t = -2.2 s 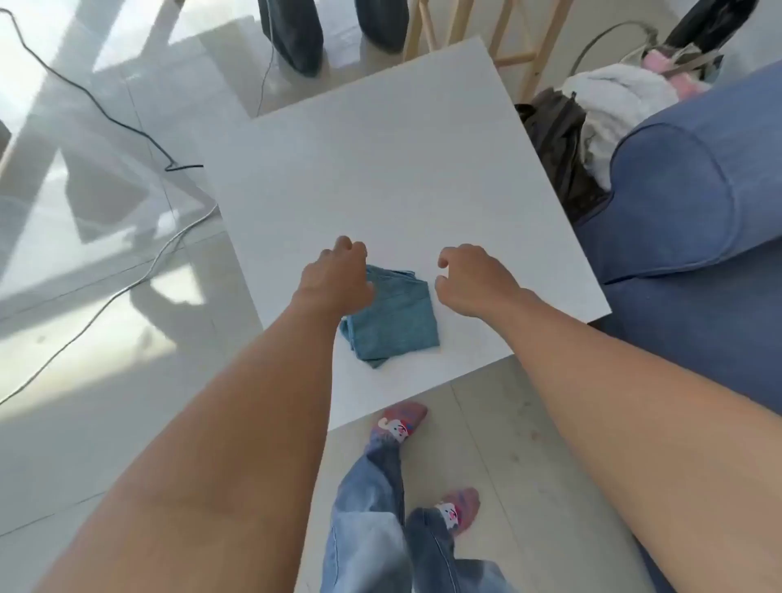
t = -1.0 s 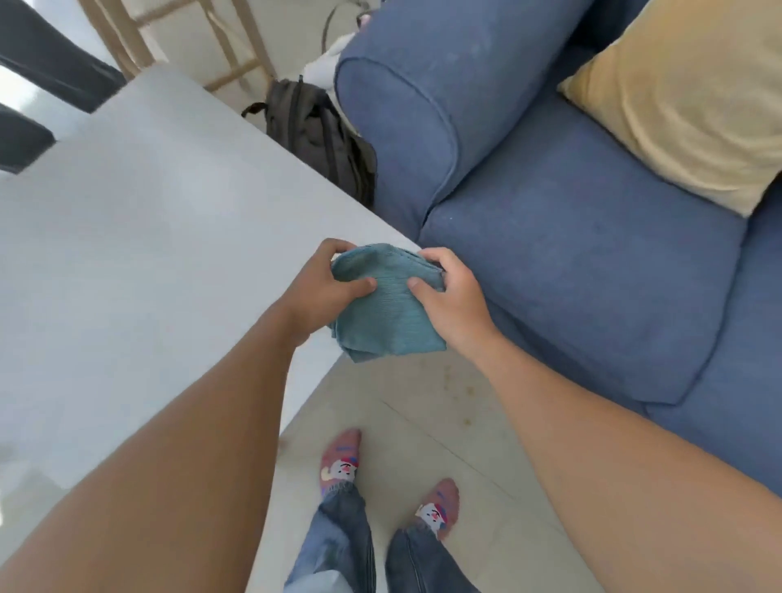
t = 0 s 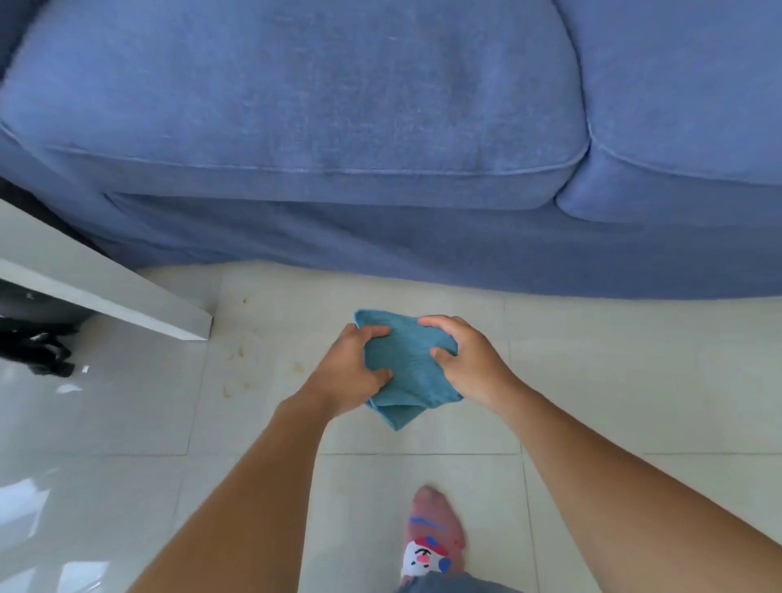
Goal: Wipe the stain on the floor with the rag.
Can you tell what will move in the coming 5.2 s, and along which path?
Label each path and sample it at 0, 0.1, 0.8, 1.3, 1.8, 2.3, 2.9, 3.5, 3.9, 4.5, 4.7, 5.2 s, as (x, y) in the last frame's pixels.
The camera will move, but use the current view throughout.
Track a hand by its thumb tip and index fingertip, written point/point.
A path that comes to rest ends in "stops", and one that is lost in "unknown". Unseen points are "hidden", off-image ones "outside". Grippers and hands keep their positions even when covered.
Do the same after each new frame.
blue folded rag: (407, 364) (427, 373) (463, 379) (465, 376) (467, 371) (454, 368) (467, 362) (462, 339) (467, 341) (463, 335) (457, 337) (465, 352)
left hand: (387, 369)/(389, 328) (406, 378)/(409, 340) (446, 384)/(448, 351) (444, 400)/(437, 370) (451, 466)/(443, 426) stops
right hand: (437, 350)/(419, 324) (451, 358)/(437, 334) (489, 381)/(484, 357) (492, 382)/(489, 357) (459, 379)/(470, 345) (447, 378)/(452, 345) (467, 374)/(464, 341) (452, 348)/(455, 317) (458, 351)/(461, 319) (443, 339)/(457, 310) (442, 340)/(444, 313) (450, 356)/(452, 326)

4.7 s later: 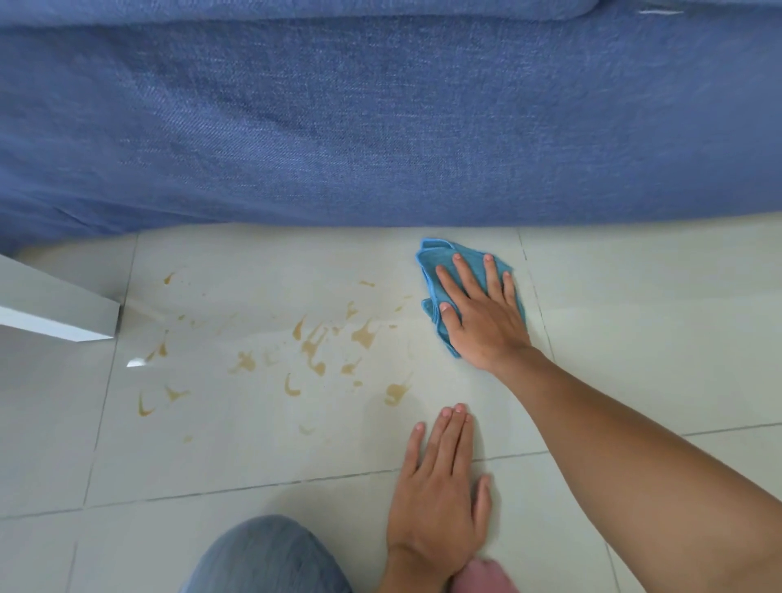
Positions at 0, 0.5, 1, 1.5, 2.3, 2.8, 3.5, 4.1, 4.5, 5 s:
blue folded rag: (467, 295) (480, 313) (485, 320) (477, 323) (421, 329) (411, 307) (375, 305) (409, 304) (400, 308) (402, 319)
left hand: (483, 482)/(461, 420) (482, 479)/(462, 419) (441, 460)/(431, 420) (292, 422)/(281, 390) (276, 476)/(253, 421) (273, 478)/(252, 418) (271, 477)/(253, 418) (270, 475)/(250, 415) (270, 473)/(249, 415) (279, 476)/(248, 420)
right hand: (446, 302)/(444, 266) (460, 321)/(457, 282) (459, 327)/(463, 288) (441, 334)/(452, 293) (391, 360)/(396, 312) (406, 335)/(377, 299) (357, 329)/(340, 288) (392, 331)/(378, 289) (376, 340)/(369, 295) (385, 344)/(372, 305)

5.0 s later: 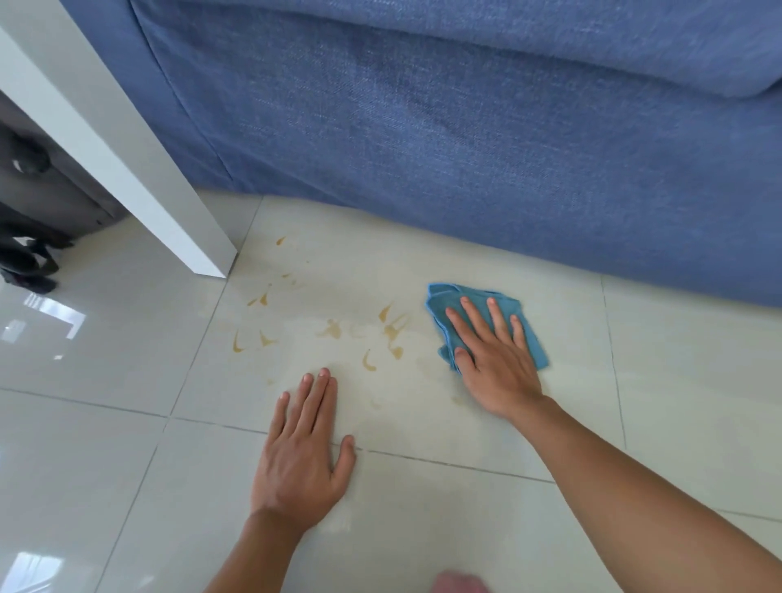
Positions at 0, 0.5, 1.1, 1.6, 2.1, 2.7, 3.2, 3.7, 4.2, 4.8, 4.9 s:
blue folded rag: (484, 328) (449, 330) (466, 352) (459, 349) (415, 381) (457, 370) (428, 403) (438, 369) (427, 376) (393, 319) (380, 313)
left hand: (345, 438)/(328, 380) (362, 443)/(328, 379) (365, 456)/(325, 385) (370, 462)/(324, 384) (370, 461)/(323, 384) (371, 462)/(323, 384) (371, 461)/(318, 383) (371, 461)/(317, 384) (371, 458)/(319, 384) stops
right hand: (463, 346)/(456, 308) (425, 348)/(415, 311) (451, 383)/(432, 340) (430, 376)/(420, 330) (380, 417)/(358, 384) (431, 398)/(404, 374) (399, 442)/(371, 421) (409, 380)/(389, 347) (393, 386)/(386, 343) (370, 333)/(361, 291) (357, 329)/(346, 288)

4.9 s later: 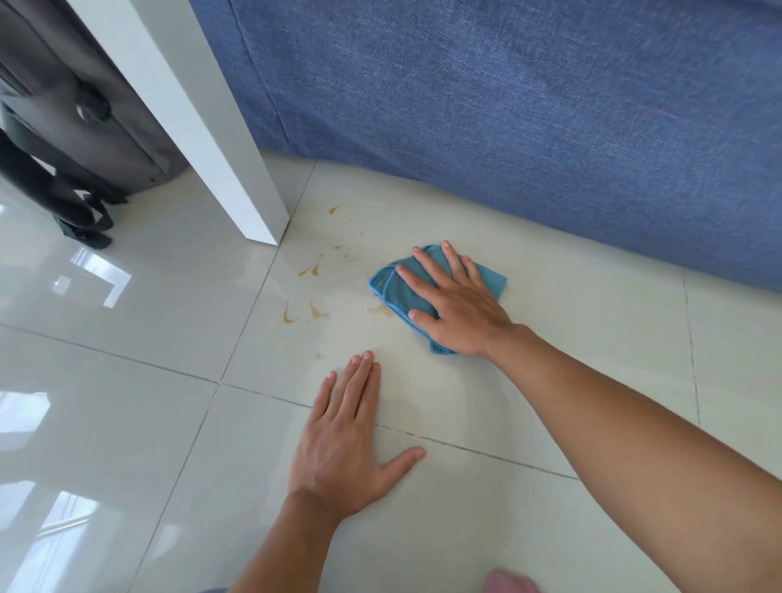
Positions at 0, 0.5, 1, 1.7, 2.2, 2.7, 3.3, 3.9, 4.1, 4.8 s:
blue folded rag: (437, 293) (451, 286) (416, 307) (448, 334) (478, 317) (443, 289) (384, 218) (367, 219) (367, 239) (365, 240)
left hand: (423, 443)/(373, 363) (423, 443)/(374, 364) (419, 441)/(372, 364) (421, 441)/(372, 363) (388, 410)/(305, 344) (345, 389)/(240, 351) (345, 390)/(253, 356) stops
right hand: (412, 309)/(402, 265) (418, 303)/(417, 259) (392, 326)/(372, 297) (416, 352)/(409, 309) (446, 327)/(446, 288) (403, 307)/(411, 262) (357, 208)/(348, 183) (340, 218)/(331, 191) (351, 239)/(329, 223) (348, 243)/(328, 224)

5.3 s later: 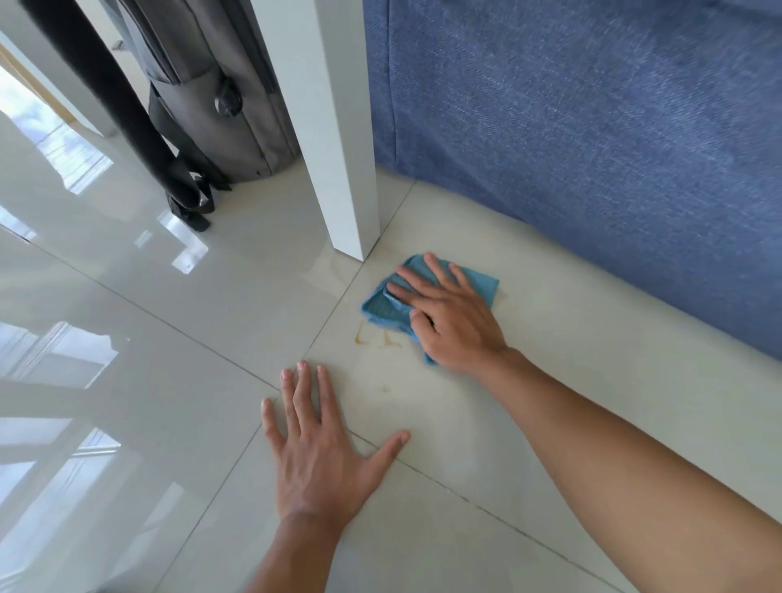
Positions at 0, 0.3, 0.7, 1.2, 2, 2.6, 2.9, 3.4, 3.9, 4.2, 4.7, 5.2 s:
blue folded rag: (430, 303) (433, 286) (428, 294) (398, 306) (453, 309) (411, 364) (471, 402) (533, 340) (441, 324) (486, 364) (614, 416) (502, 435)
left hand: (403, 430)/(316, 374) (403, 429)/(316, 374) (404, 428)/(315, 372) (405, 428)/(309, 370) (415, 448)/(317, 367) (416, 456)/(318, 368) (418, 459)/(318, 369) (422, 471)/(332, 371) (420, 468)/(334, 372) (422, 467)/(334, 372) (425, 474)/(334, 376) (429, 485)/(335, 377)
right hand: (418, 308)/(392, 286) (415, 290)/(397, 265) (410, 299)/(390, 273) (384, 308)/(354, 289) (430, 321)/(413, 287) (393, 390)/(361, 366) (455, 426)/(422, 399) (522, 335)/(502, 309) (420, 345)/(404, 312) (457, 388)/(450, 339) (569, 407)/(587, 365) (474, 466)/(454, 416)

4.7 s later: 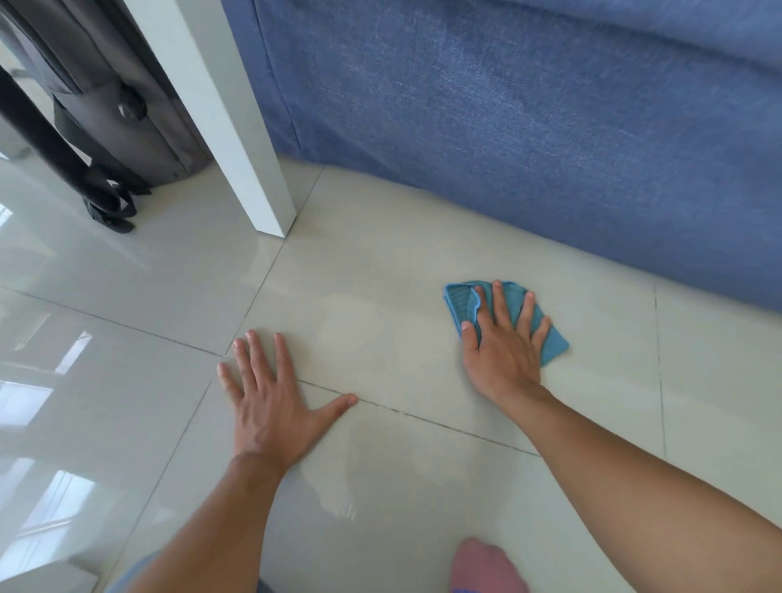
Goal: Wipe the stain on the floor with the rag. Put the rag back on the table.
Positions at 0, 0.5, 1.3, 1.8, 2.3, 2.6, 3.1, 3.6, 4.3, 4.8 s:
blue folded rag: (503, 323) (417, 352) (462, 340) (445, 352) (461, 351) (464, 352) (471, 341) (432, 325) outside hidden
left hand: (355, 391)/(269, 332) (360, 399)/(271, 334) (361, 398)/(271, 332) (354, 375)/(307, 332) (439, 325)/(434, 307) (450, 308)/(453, 277) (440, 302)/(440, 312) (398, 311)/(414, 267) unknown
right hand: (469, 323)/(481, 289) (398, 380)/(377, 347) (430, 356)/(427, 317) (469, 320)/(462, 302) (491, 325)/(486, 308) (495, 330)/(492, 315) (505, 324)/(500, 319) (460, 310)/(449, 279) outside unknown

